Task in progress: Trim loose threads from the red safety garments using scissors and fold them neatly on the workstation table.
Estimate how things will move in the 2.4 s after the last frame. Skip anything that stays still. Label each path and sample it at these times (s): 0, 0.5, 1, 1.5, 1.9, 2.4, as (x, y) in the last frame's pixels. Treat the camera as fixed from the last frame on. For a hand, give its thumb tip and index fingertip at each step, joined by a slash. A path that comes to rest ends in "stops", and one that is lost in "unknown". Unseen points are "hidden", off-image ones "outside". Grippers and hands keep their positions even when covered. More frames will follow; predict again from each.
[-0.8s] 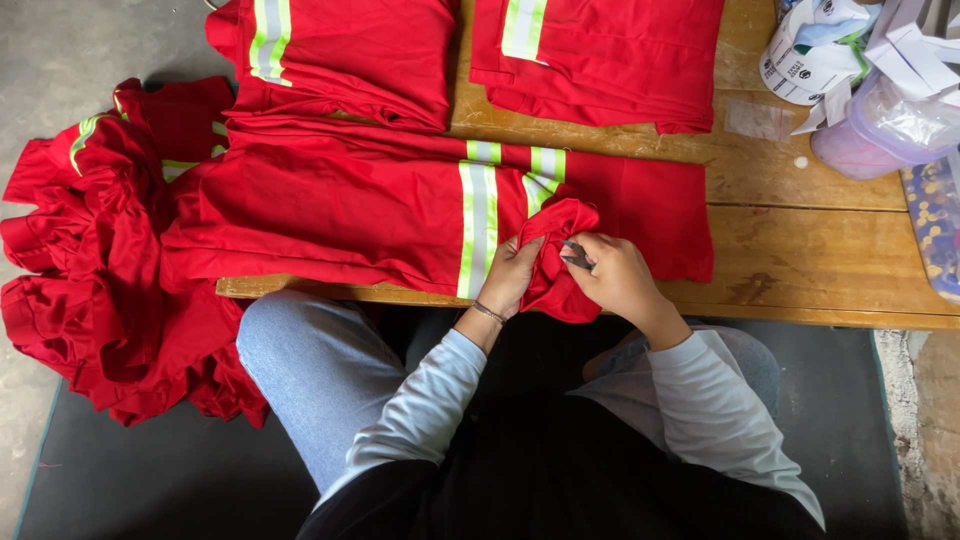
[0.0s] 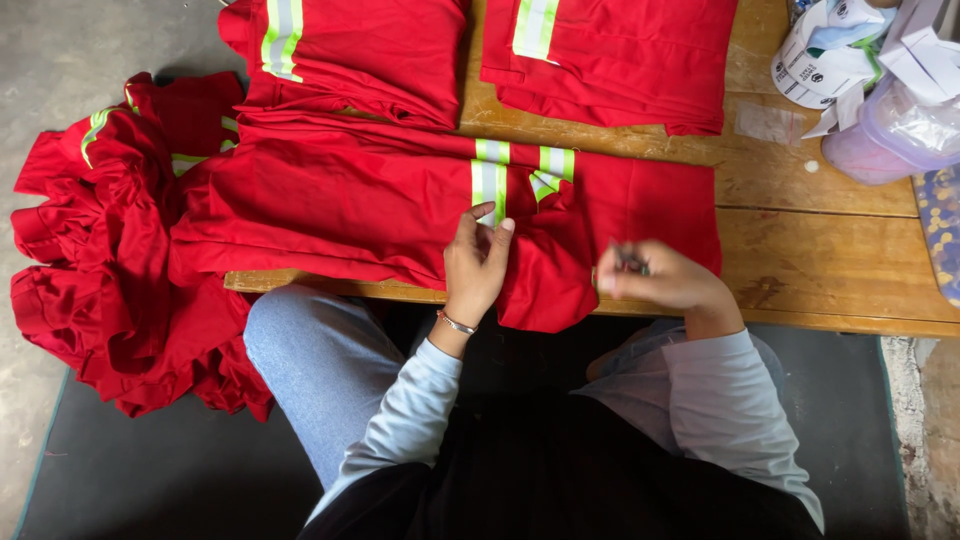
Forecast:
small dark thread snips: (631, 262) (603, 241) (611, 242) (589, 247) (604, 238) (680, 216)
left hand: (507, 226)/(493, 210) (538, 253)/(524, 220) (536, 270)/(517, 210) (552, 262)/(537, 219) (515, 270)/(514, 269) (518, 264)/(512, 254)
right hand: (603, 279)/(600, 278) (566, 247)/(565, 230) (573, 250)/(573, 249) (555, 260)/(559, 235) (574, 243)/(581, 237) (644, 218)/(649, 212)

